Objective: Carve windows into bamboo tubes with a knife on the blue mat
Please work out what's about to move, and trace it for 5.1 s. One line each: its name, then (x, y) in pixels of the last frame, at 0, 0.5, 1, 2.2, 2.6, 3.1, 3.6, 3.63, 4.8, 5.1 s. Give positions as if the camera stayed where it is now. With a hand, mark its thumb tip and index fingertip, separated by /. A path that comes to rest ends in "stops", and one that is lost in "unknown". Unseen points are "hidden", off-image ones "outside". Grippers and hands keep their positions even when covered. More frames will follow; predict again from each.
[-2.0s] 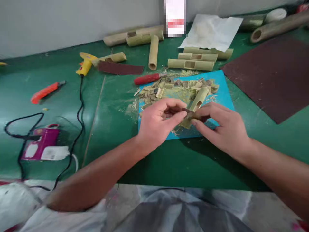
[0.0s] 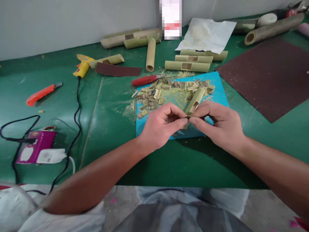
green bamboo tube with a window: (194, 104) (191, 110) (189, 114) (189, 114) (188, 115) (185, 115) (186, 115) (185, 116) (188, 115) (188, 115)
small folded piece of sandpaper: (188, 118) (185, 119) (183, 121) hidden hidden (180, 128) (179, 128) (179, 128) hidden hidden
left hand: (179, 120)/(175, 120) (176, 121)/(175, 122) (175, 124)/(175, 124) (175, 121)/(175, 124) (175, 124)/(173, 127) (172, 126)/(170, 131) (172, 127)/(172, 129) (172, 127)/(172, 128) (172, 126)/(168, 130) (174, 124)/(169, 129)
right hand: (181, 119)/(184, 125) (182, 124)/(179, 100) (179, 123)/(174, 112) (178, 126)/(176, 114) stops

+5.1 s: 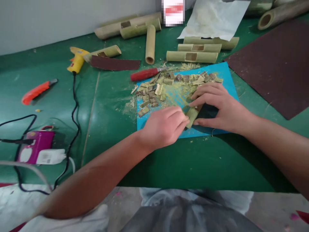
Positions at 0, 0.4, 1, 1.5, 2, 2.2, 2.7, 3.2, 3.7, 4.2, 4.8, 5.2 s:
left hand: (177, 123)/(172, 127) (177, 123)/(170, 129) (178, 125)/(171, 131) (180, 125)/(171, 132) (183, 129)/(175, 128) (178, 133)/(176, 128) (178, 128)/(172, 130) (178, 127)/(172, 129) (178, 127)/(173, 130) (178, 127)/(174, 130) (177, 126)/(174, 128) (182, 116)/(182, 116)
right hand: (182, 123)/(179, 111) (182, 122)/(179, 111) (182, 123)/(179, 112) (181, 123)/(180, 112) (181, 123)/(180, 112) (181, 124)/(180, 111) (180, 124)/(179, 113) (181, 123)/(179, 112) (181, 122)/(179, 112) (180, 123)/(178, 112) (182, 121)/(176, 112) (184, 119)/(175, 97)

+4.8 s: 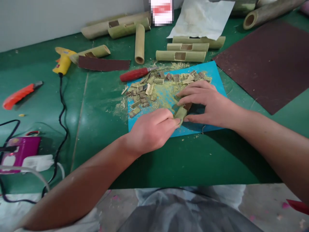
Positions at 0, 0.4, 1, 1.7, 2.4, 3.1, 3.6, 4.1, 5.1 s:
left hand: (169, 124)/(166, 126) (173, 115)/(174, 115) (174, 115)/(175, 115) (173, 113)/(173, 116) (173, 114)/(171, 117) (173, 114)/(174, 113) (172, 114)/(172, 115) (172, 115)/(171, 117) (168, 119)/(169, 121)
right hand: (174, 120)/(168, 111) (176, 117)/(167, 96) (176, 117)/(166, 97) (176, 118)/(166, 99) (175, 118)/(165, 101) (174, 118)/(165, 106) stops

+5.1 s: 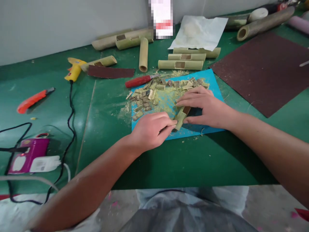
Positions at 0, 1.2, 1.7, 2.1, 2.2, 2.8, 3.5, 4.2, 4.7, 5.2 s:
green bamboo tube with a window: (184, 112) hidden (189, 108) (189, 108) (189, 108) (186, 110) (185, 109) (185, 108) (184, 108) (182, 108)
right hand: (176, 121)/(167, 108) (151, 121)/(147, 113) unknown

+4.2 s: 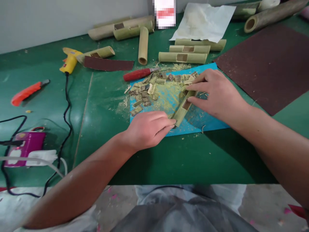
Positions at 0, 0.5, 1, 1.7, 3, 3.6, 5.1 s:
left hand: (166, 124)/(167, 123) (169, 118)/(167, 120) (169, 114)/(170, 113) (169, 113)/(169, 113) (169, 115)/(166, 120) (168, 116)/(164, 121) (163, 127)/(164, 128)
right hand: (180, 98)/(177, 90) (178, 98)/(174, 95) (177, 95)/(172, 95) (176, 96)/(172, 98) (175, 96)/(173, 100) (174, 96)/(174, 101) (178, 98)/(175, 98)

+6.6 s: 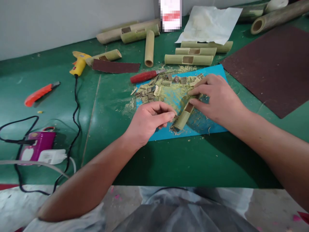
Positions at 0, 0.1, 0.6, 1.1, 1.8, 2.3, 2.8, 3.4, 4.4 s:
small folded piece of sandpaper: (175, 117) (175, 116) (183, 111) (181, 115) hidden hidden hidden hidden (176, 103)
left hand: (166, 114)/(166, 115) (166, 114)/(165, 115) (173, 112)/(175, 113) (171, 114)/(175, 116) (176, 117)/(179, 116) (177, 118)/(178, 119) (175, 116)/(175, 117) (174, 120)/(173, 122) (169, 107)/(169, 106)

